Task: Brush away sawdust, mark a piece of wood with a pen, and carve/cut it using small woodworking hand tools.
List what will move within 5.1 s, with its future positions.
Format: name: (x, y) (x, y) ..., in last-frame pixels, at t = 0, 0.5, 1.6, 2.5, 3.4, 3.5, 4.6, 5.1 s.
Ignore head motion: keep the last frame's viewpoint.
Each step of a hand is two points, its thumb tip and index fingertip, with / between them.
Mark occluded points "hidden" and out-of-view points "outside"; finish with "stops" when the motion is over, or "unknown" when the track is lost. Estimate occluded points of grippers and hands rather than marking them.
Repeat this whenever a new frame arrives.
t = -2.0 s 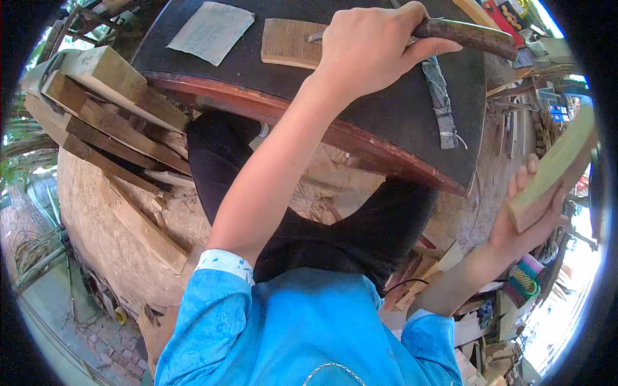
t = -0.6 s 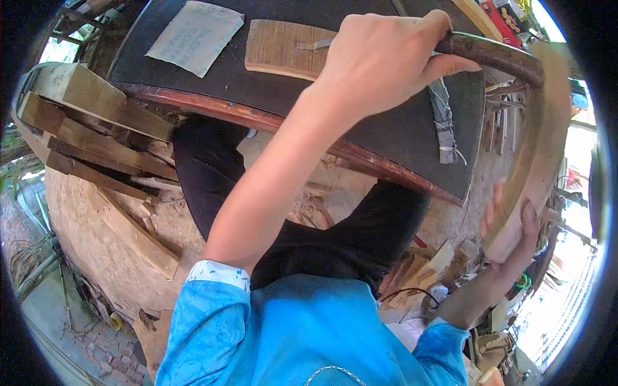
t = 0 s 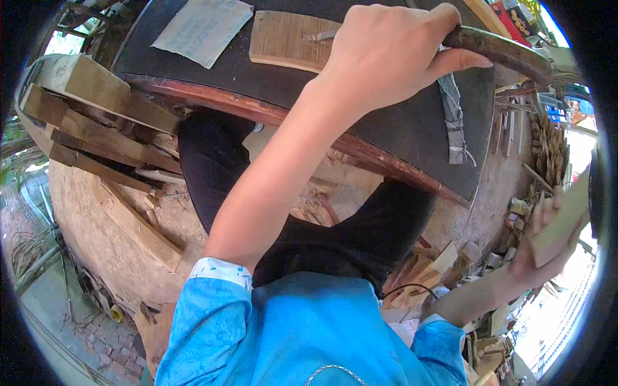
chisel with dark wooden handle: (460, 37) (448, 30) (439, 19) (449, 47) (431, 34) (437, 32) (437, 39) (443, 49)
long pale wooden block: (565, 220) (569, 233) (545, 158) (564, 251) (529, 164) (552, 189) (546, 214) (536, 191)
left hand: (480, 63)/(432, 33) (480, 54)/(428, 29) (467, 41)/(409, 21) (479, 92)/(438, 48) (467, 73)/(417, 39) (469, 73)/(419, 39) (467, 79)/(415, 41) (473, 93)/(429, 47)
right hand: (566, 215)/(557, 183) (579, 233)/(577, 197) (538, 205)/(527, 166) (567, 260)/(568, 215) (523, 231)/(515, 187) (527, 218)/(512, 194) (536, 235)/(527, 192) (516, 228)/(503, 188)

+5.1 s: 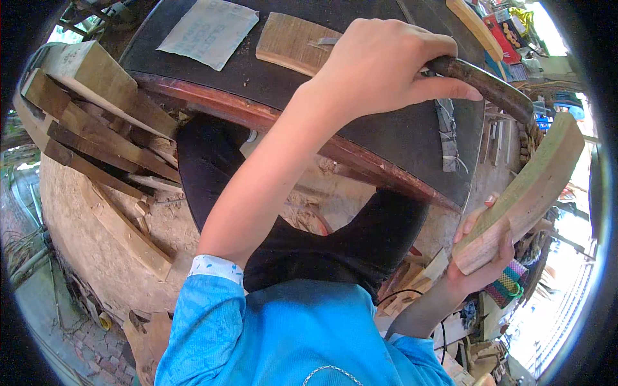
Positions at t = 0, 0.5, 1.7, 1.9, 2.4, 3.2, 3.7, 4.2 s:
chisel with dark wooden handle: (444, 66) (433, 58) (447, 78) (455, 66) (440, 52) (431, 43) (435, 70) (443, 33)
long pale wooden block: (526, 196) (507, 182) (504, 192) (539, 212) (518, 174) (526, 171) (534, 188) (542, 180)
left hand: (471, 107)/(431, 64) (465, 98)/(420, 62) (469, 111)/(439, 72) (479, 104)/(445, 65) (475, 88)/(429, 54) (469, 67)/(419, 39) (461, 101)/(426, 62) (481, 63)/(432, 42)
right hand: (509, 231)/(495, 195) (494, 239)/(480, 208) (490, 233)/(473, 197) (521, 244)/(505, 209) (520, 230)/(503, 196) (526, 214)/(499, 180) (528, 222)/(512, 182) (532, 221)/(509, 179)

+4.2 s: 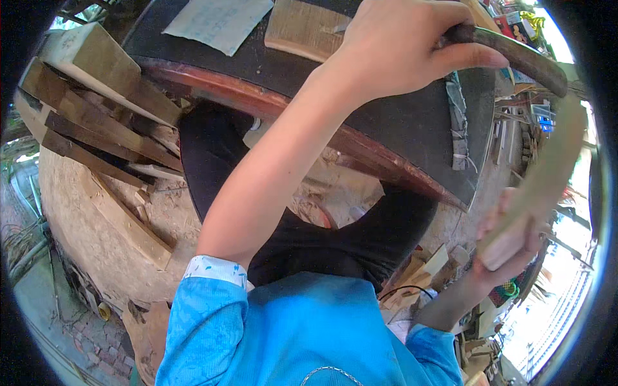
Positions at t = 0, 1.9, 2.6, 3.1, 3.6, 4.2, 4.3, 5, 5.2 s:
chisel with dark wooden handle: (462, 34) (449, 64) (461, 54) (454, 47) (448, 41) (438, 31) (445, 37) (433, 42) (432, 39)
long pale wooden block: (546, 183) (511, 181) (546, 219) (535, 175) (524, 166) (516, 161) (540, 191) (501, 158) (513, 171)
left hand: (498, 67)/(449, 41) (472, 96)/(435, 57) (491, 93)/(449, 56) (489, 83)/(443, 53) (480, 73)/(430, 43) (477, 68)/(428, 39) (476, 70)/(429, 40) (461, 69)/(417, 41) (459, 66)/(416, 40)
right hand: (534, 223)/(514, 180) (513, 210)/(493, 166) (539, 237)/(533, 193) (531, 234)/(515, 180) (519, 229)/(494, 194) (530, 214)/(506, 159) (539, 219)/(522, 159) (507, 200)/(486, 153) (509, 194)/(481, 151)

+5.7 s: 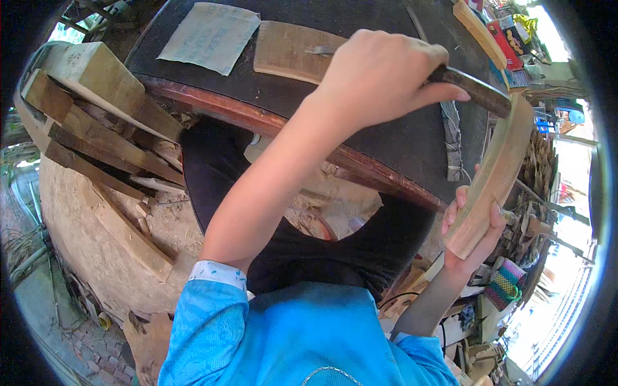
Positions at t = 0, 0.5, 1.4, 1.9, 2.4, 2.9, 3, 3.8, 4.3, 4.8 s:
chisel with dark wooden handle: (438, 73) (450, 78) (454, 63) (446, 57) (443, 52) (429, 51) (440, 52) (429, 62) (415, 53) (423, 62)
long pale wooden block: (494, 176) (496, 174) (553, 225) (540, 186) (552, 229) (510, 180) (546, 206) (512, 177) (489, 160) (484, 161)
left hand: (458, 100)/(423, 66) (470, 107)/(432, 71) (484, 96)/(441, 62) (481, 90)/(436, 59) (479, 86)/(429, 56) (463, 81)/(426, 52) (468, 84)/(432, 54) (456, 87)/(419, 53) (449, 78)/(409, 51) (448, 86)/(408, 55)
right hand: (498, 202)/(476, 165) (500, 205)/(478, 164) (551, 236)/(546, 209) (542, 233)/(531, 186) (547, 239)/(544, 189) (519, 225)/(493, 178) (538, 231)/(519, 178) (514, 209)/(484, 167) (503, 191)/(470, 157) (498, 195)/(464, 158)

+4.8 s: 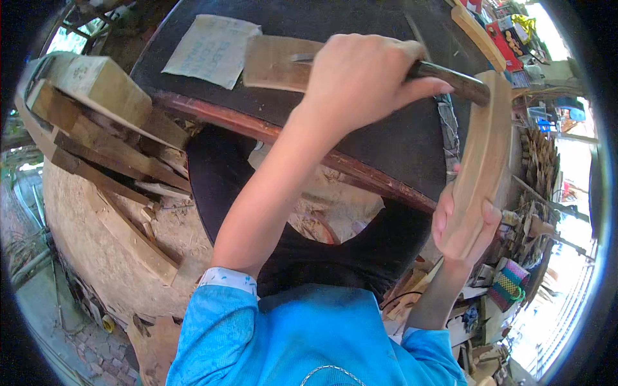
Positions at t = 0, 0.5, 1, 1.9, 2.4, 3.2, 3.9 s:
chisel with dark wooden handle: (419, 69) (401, 60) (390, 56) (459, 70) (451, 65) stops
long pale wooden block: (481, 164) (474, 177) (480, 126) (475, 132) stops
carving knife with wrapped handle: (446, 112) (446, 112) (446, 112) (446, 112) (446, 112) (471, 85) (454, 75)
left hand: (443, 93)/(404, 62) (431, 83)/(390, 55) (424, 90)/(393, 57) (253, 167)/(244, 150) (243, 171)/(234, 158) (251, 181)/(244, 170) (211, 82)/(208, 50)
right hand: (495, 197)/(462, 161) (478, 209)/(452, 181) (474, 141)/(502, 130) (460, 94)/(470, 79) (433, 128)/(448, 125) (471, 110)/(481, 118) (381, 188)/(385, 171)

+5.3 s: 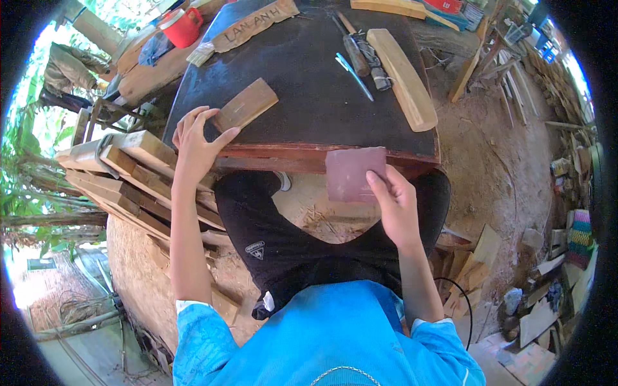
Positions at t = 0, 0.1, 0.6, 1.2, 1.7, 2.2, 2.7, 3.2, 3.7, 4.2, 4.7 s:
small flat wooden board: (244, 107) (244, 106) (247, 112) (283, 116) (300, 110) (305, 108) (298, 109) (296, 111) (290, 108) stops
sandpaper sheet: (355, 175) (348, 158) (311, 57) stops
carving knife with wrapped handle: (366, 52) (366, 52) (365, 46) (358, 67) (346, 130) (342, 129) (334, 115) (352, 137) (335, 136) (314, 106) (318, 107)
left hand: (235, 131)/(212, 109) (235, 134)/(213, 112) (237, 141)/(216, 118) (269, 142)/(251, 111) (312, 123)/(288, 86) (311, 122)/(299, 87) (308, 121)/(295, 87) (297, 124)/(288, 90) (303, 116)/(282, 91) (304, 118)/(284, 93) (306, 117)/(287, 92)
right hand: (371, 173)/(364, 165) (360, 159)/(357, 149) (374, 70)/(379, 63) (392, 103)/(400, 84) (379, 202)/(369, 152) (380, 195)/(353, 143) (366, 169)/(353, 131) (387, 193)/(384, 147) (361, 195)/(362, 143) (340, 160)/(338, 117) (343, 154)/(341, 115)

